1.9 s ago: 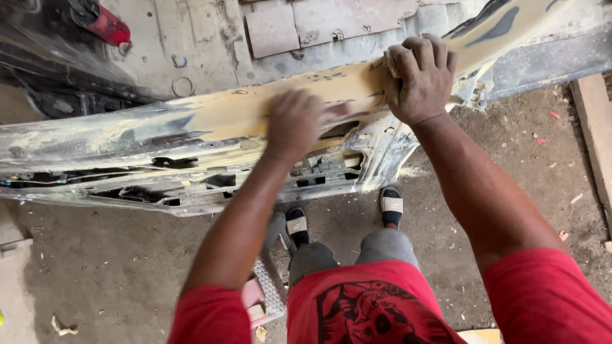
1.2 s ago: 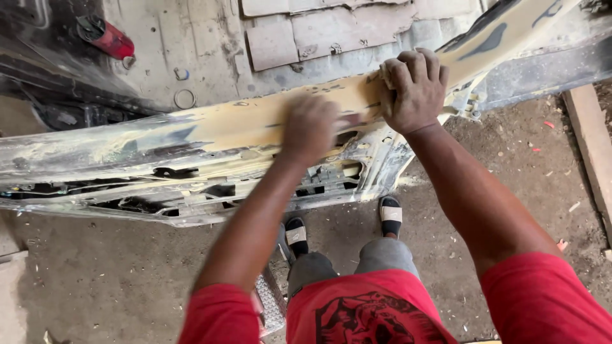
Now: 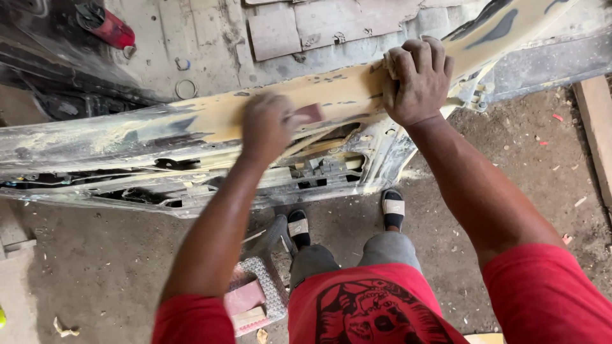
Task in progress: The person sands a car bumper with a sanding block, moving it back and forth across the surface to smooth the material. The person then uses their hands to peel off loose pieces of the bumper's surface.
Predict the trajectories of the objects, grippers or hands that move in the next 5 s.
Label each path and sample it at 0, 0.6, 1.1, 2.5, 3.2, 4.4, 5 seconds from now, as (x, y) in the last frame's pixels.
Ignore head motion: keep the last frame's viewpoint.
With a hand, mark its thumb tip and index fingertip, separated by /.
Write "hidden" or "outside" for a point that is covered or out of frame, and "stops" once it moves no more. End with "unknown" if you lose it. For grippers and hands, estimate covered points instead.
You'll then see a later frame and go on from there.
reddish sandpaper piece: (307, 115) (353, 110) (336, 115) (357, 113) (276, 118) (355, 86) (267, 124)
left hand: (309, 119)/(289, 120) (346, 114)/(327, 111) (324, 116)/(316, 114) (338, 108)/(331, 108) (280, 120)/(264, 127) (341, 91)/(332, 101) (263, 119)/(261, 131)

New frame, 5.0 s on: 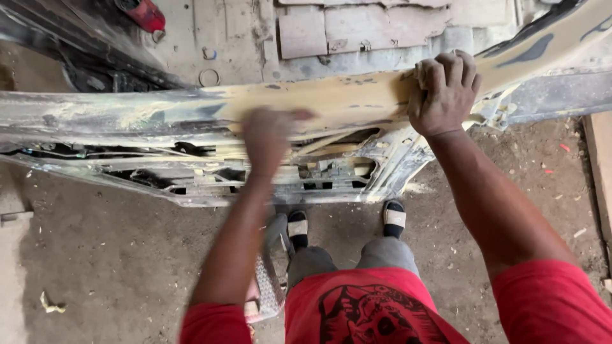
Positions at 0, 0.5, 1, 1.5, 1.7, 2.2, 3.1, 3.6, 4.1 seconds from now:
reddish sandpaper piece: (299, 116) (265, 118) (245, 127) (264, 119) (280, 119) (320, 119) (313, 106) hidden hidden
beige cloth rag: (420, 75) (425, 69) (333, 79) hidden hidden hidden hidden hidden hidden
left hand: (296, 111)/(292, 122) (262, 119)/(250, 122) (258, 122)/(244, 122) (266, 123)/(258, 124) (318, 123)/(306, 122) (307, 120)/(294, 119) (306, 113)/(296, 114) (291, 116)/(283, 110) (302, 125)/(290, 111)
right hand: (425, 81)/(427, 66) (424, 75)/(426, 69) (330, 84)/(336, 75) (335, 76)/(349, 66) (331, 75)/(344, 74) (332, 70)/(345, 71) (329, 61)/(342, 62) unknown

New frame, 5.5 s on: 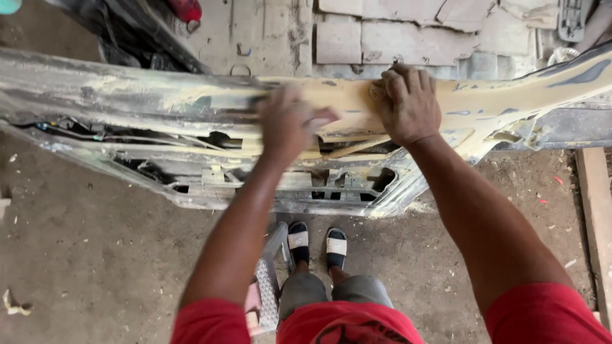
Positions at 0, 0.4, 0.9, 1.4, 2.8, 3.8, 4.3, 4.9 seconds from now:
reddish sandpaper piece: (323, 116) (323, 115) (308, 111) (323, 115) (343, 116) (315, 119) (299, 120) (343, 115)
left hand: (329, 115)/(313, 117) (329, 118)/(315, 120) (318, 113)/(303, 112) (321, 116)/(307, 120) (334, 117)/(320, 118) (318, 119)/(303, 126) (307, 116)/(293, 122) (333, 114)/(321, 118)

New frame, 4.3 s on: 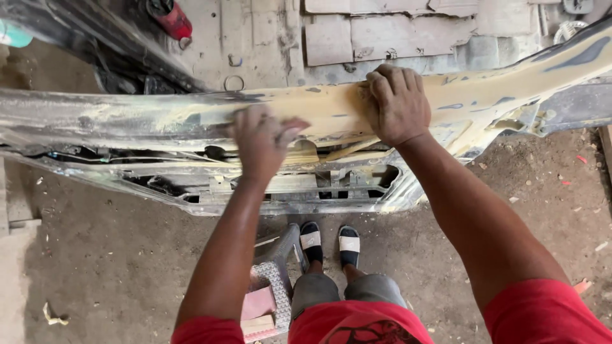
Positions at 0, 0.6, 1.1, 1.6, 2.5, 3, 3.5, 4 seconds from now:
reddish sandpaper piece: (295, 126) (339, 117) (351, 120) (223, 116) (218, 113) (340, 107) (446, 113) (471, 163)
beige cloth rag: (367, 93) (364, 87) (365, 88) (269, 133) (307, 129) (414, 132) (419, 140) hidden
left hand: (303, 121)/(289, 129) (329, 117)/(317, 122) (335, 121)/(323, 125) (230, 118)/(213, 133) (223, 113)/(206, 127) (341, 109)/(332, 103) (445, 114)/(442, 111) (465, 167)/(458, 159)
right hand: (365, 88)/(372, 71) (363, 85)/(369, 68) (365, 89)/(369, 71) (280, 137)/(273, 132) (318, 138)/(303, 125) (413, 139)/(449, 118) (429, 148)/(431, 144) (477, 163)/(472, 163)

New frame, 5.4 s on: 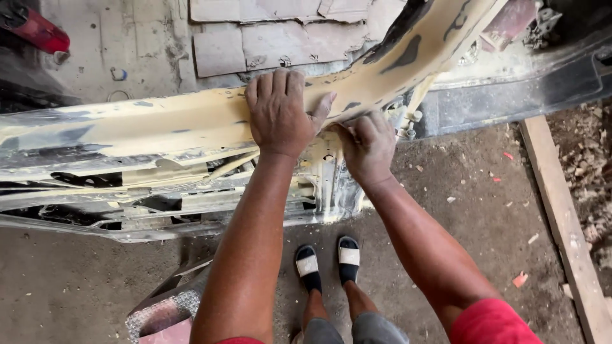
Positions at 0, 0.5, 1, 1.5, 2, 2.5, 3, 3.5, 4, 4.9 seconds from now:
reddish sandpaper piece: (342, 127) (352, 127) (349, 132) (351, 131) (356, 137) (355, 138) (354, 139) (352, 136) (355, 141) (346, 121)
left hand: (336, 95)/(301, 79) (336, 92)/(301, 76) (335, 91)/(299, 74) (335, 86)/(298, 71) (335, 87)/(300, 74) (333, 86)/(298, 73) (329, 83)/(297, 73) (331, 84)/(296, 74) (331, 84)/(298, 77) (310, 70)/(295, 43)

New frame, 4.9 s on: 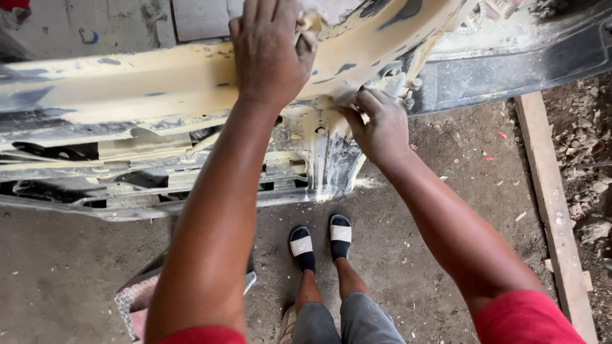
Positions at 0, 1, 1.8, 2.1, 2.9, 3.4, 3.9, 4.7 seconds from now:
beige cloth rag: (310, 23) (313, 31) (314, 36) (314, 37) (315, 36) (314, 34) stops
left hand: (306, 41)/(289, 7) (308, 44)/(292, 23) (319, 49)/(296, 29) (314, 45)/(293, 27) (314, 45)/(294, 29) (315, 43)/(292, 25) (313, 43)/(292, 25) (312, 41)/(288, 22)

